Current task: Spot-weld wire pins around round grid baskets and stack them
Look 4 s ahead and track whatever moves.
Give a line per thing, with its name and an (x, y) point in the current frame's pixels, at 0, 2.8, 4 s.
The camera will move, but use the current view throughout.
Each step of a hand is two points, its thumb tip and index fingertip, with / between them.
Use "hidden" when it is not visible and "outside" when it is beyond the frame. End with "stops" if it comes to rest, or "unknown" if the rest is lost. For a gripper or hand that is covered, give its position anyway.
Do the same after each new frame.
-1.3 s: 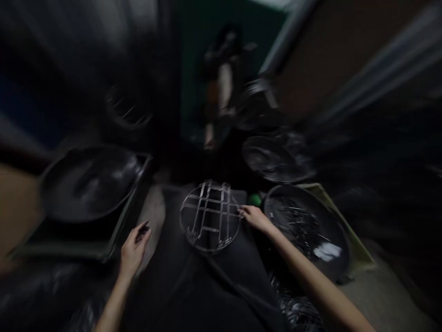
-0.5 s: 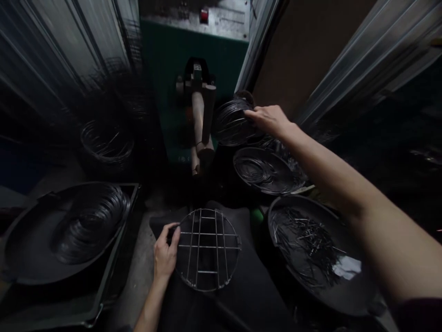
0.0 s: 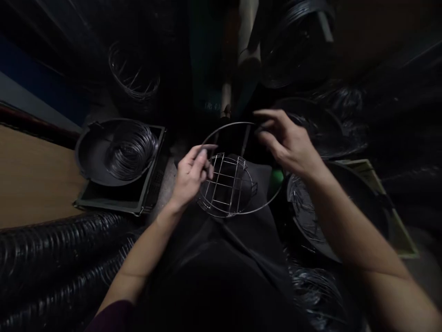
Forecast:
round wire grid basket: (227, 185) (228, 174) (228, 180)
thin metal wire ring: (240, 169) (228, 180) (228, 182)
thin metal wire ring: hidden (106, 136) (229, 181)
left hand: (210, 149)/(217, 146) (120, 147)/(129, 143) (213, 159)/(216, 156)
right hand: (254, 137)/(246, 129) (239, 194)/(226, 191) (250, 201)/(255, 193)

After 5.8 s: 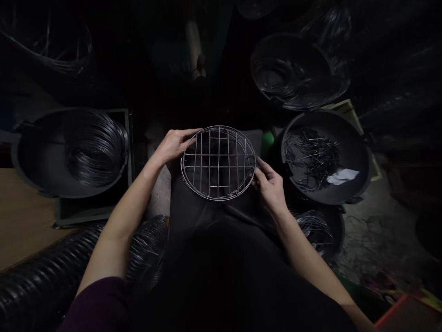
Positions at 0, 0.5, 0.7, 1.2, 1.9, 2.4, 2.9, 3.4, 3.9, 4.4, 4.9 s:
round wire grid basket: (218, 163) (221, 162) (218, 163) (213, 160) (222, 133) (219, 135) (215, 104) (210, 93) (210, 96) (205, 93) (202, 86)
thin metal wire ring: (218, 164) (221, 164) (218, 164) (212, 160) (221, 118) (218, 124) (212, 89) (207, 76) (210, 75) (202, 70) (199, 62)
thin metal wire ring: (218, 163) (221, 163) (218, 164) (213, 160) (222, 130) (219, 134) (214, 101) (209, 89) (211, 90) (204, 87) (201, 80)
short wire pin: hidden hidden hidden hidden (302, 143) (212, 138) (210, 96) (207, 83) (200, 85) (203, 77) (204, 63)
left hand: (199, 139)/(204, 129) (201, 140)/(203, 132) (201, 140)/(202, 131) (197, 136)/(197, 125) (212, 152)/(200, 98) (211, 154)/(210, 121) (200, 128)/(198, 87) (198, 117)/(194, 75) (198, 116)/(191, 82) (197, 103)/(187, 68) (195, 84)/(178, 42)
right hand: (253, 167)/(252, 156) (246, 182)/(250, 169) (225, 200)/(248, 174) (291, 166)/(286, 162) (298, 147)/(300, 144) (220, 154)/(215, 141) (216, 122)/(206, 116) (215, 108)/(204, 99) (217, 107)/(207, 98) (223, 83)/(225, 88) (229, 65)/(230, 68)

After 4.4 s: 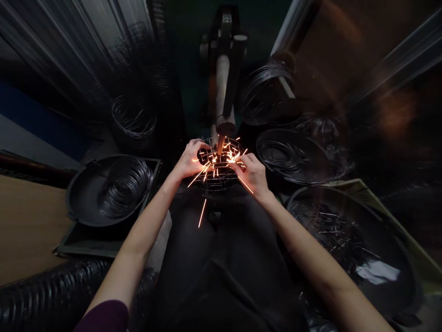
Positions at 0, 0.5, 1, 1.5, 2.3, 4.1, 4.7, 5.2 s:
round wire grid basket: (218, 164) (217, 159) (216, 149) (214, 172) (219, 170) (215, 147) (213, 159) (221, 180)
thin metal wire ring: (218, 151) (217, 147) (218, 142) (214, 161) (219, 161) (218, 140) (213, 148) (221, 170)
thin metal wire ring: (218, 160) (217, 156) (216, 149) (214, 171) (219, 169) (216, 147) (213, 158) (221, 179)
short wire pin: hidden hidden hidden hidden hidden hidden (324, 220) (227, 184)
left hand: (212, 169)/(209, 148) (212, 157)/(206, 135) (200, 175)/(188, 144) (206, 184)/(184, 151) (212, 181)/(211, 160) (198, 178)/(191, 140) (199, 175)/(178, 145) (214, 193)/(215, 170)
right hand: (231, 162)/(233, 163) (236, 152)/(237, 152) (325, 227)/(323, 225) unknown

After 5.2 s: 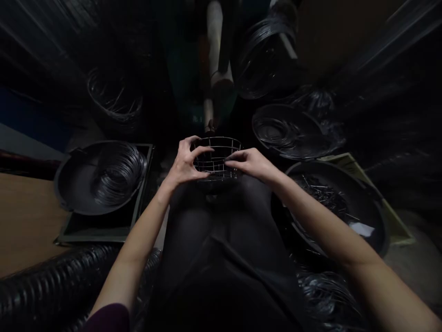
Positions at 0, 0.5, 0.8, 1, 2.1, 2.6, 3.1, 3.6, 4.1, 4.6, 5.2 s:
round wire grid basket: (217, 159) (216, 149) (216, 148) (214, 148) (209, 140) (206, 126) (203, 140) (220, 161) (216, 150) (212, 150) (211, 145)
thin metal wire ring: (217, 148) (216, 138) (215, 136) (213, 135) (209, 126) (209, 117) (204, 129) (220, 151) (215, 138) (213, 138) (210, 131)
thin metal wire ring: (217, 158) (216, 147) (215, 146) (214, 145) (209, 136) (207, 125) (203, 139) (220, 160) (216, 148) (213, 147) (210, 141)
short wire pin: (224, 162) (217, 143) (216, 140) (214, 139) (216, 129) hidden hidden hidden hidden hidden hidden
short wire pin: hidden hidden hidden hidden hidden hidden (309, 184) (223, 166) (217, 143) (216, 139) (215, 133)
left hand: (210, 173)/(210, 149) (209, 163)/(207, 140) (207, 161)/(205, 136) (207, 160)/(205, 135) (204, 134)/(200, 113) (191, 162)/(179, 121) (190, 159)/(165, 125) (207, 174)/(212, 151) (204, 163)/(208, 138) (204, 158)/(205, 134) (204, 147)/(203, 122)
right hand: (225, 165)/(223, 165) (222, 159)/(214, 153) (219, 155)/(213, 150) (219, 154)/(212, 149) (223, 129)/(223, 127) (314, 193)/(311, 191) (307, 175)/(304, 177) (223, 171)/(220, 164) (220, 159)/(215, 153) (218, 154)/(213, 147) (223, 138)/(223, 138)

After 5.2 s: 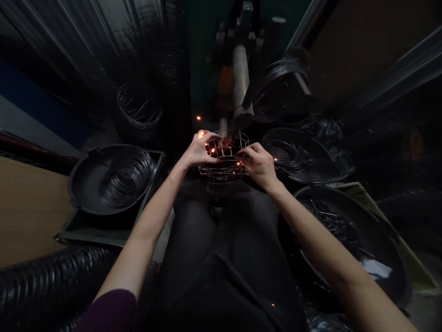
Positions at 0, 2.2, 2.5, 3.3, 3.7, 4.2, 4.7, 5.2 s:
round wire grid basket: (224, 160) (223, 174) (227, 175) (228, 174) (226, 174) (229, 163) (225, 163) (220, 154)
thin metal wire ring: (224, 147) (223, 165) (228, 166) (229, 165) (227, 163) (229, 152) (227, 150) (221, 140)
thin metal wire ring: (224, 156) (223, 173) (227, 174) (228, 173) (226, 172) (229, 161) (226, 159) (221, 150)
short wire pin: hidden hidden (298, 220) (251, 195) (228, 167) (229, 157) (229, 151) (227, 143)
left hand: (217, 161)/(218, 138) (214, 186)/(209, 155) (218, 188)/(211, 157) (225, 187)/(227, 167) (219, 183)/(218, 162) (221, 173)/(220, 153) (221, 170)/(219, 149) (220, 154)/(217, 135)
right hand: (237, 154)/(236, 154) (303, 219)/(307, 222) (296, 219)/(301, 223) (258, 202)/(248, 192) (230, 185)/(224, 172) (234, 173)/(226, 166) (233, 168)/(227, 160) (236, 149)/(236, 149)

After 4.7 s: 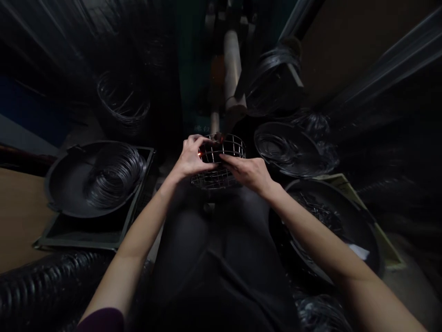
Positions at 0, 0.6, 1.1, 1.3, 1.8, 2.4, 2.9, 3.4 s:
round wire grid basket: (219, 161) (214, 152) (215, 141) (214, 141) (218, 163) (221, 170) (221, 161) (218, 164)
thin metal wire ring: (220, 148) (214, 138) (219, 133) (218, 133) (219, 153) (222, 160) (222, 150) (220, 151)
thin metal wire ring: (220, 158) (214, 148) (216, 140) (215, 140) (218, 162) (221, 169) (221, 159) (219, 160)
short wire pin: (222, 149) (220, 141) hidden hidden hidden hidden hidden hidden
short wire pin: hidden hidden hidden hidden (308, 206) (223, 169) (222, 154) (223, 153)
left hand: (215, 169)/(212, 147) (213, 152)/(210, 132) (202, 164)/(192, 126) (198, 172)/(189, 137) (204, 181)/(186, 146) (211, 183)/(215, 160) (210, 172)/(213, 148) (211, 168)/(211, 144)
right hand: (227, 167)/(220, 158) (230, 147)/(229, 147) (316, 197)/(313, 195) (311, 222)/(312, 221) (302, 211)/(303, 207) (227, 183)/(220, 175) (226, 169)/(219, 163) (230, 163)/(225, 160)

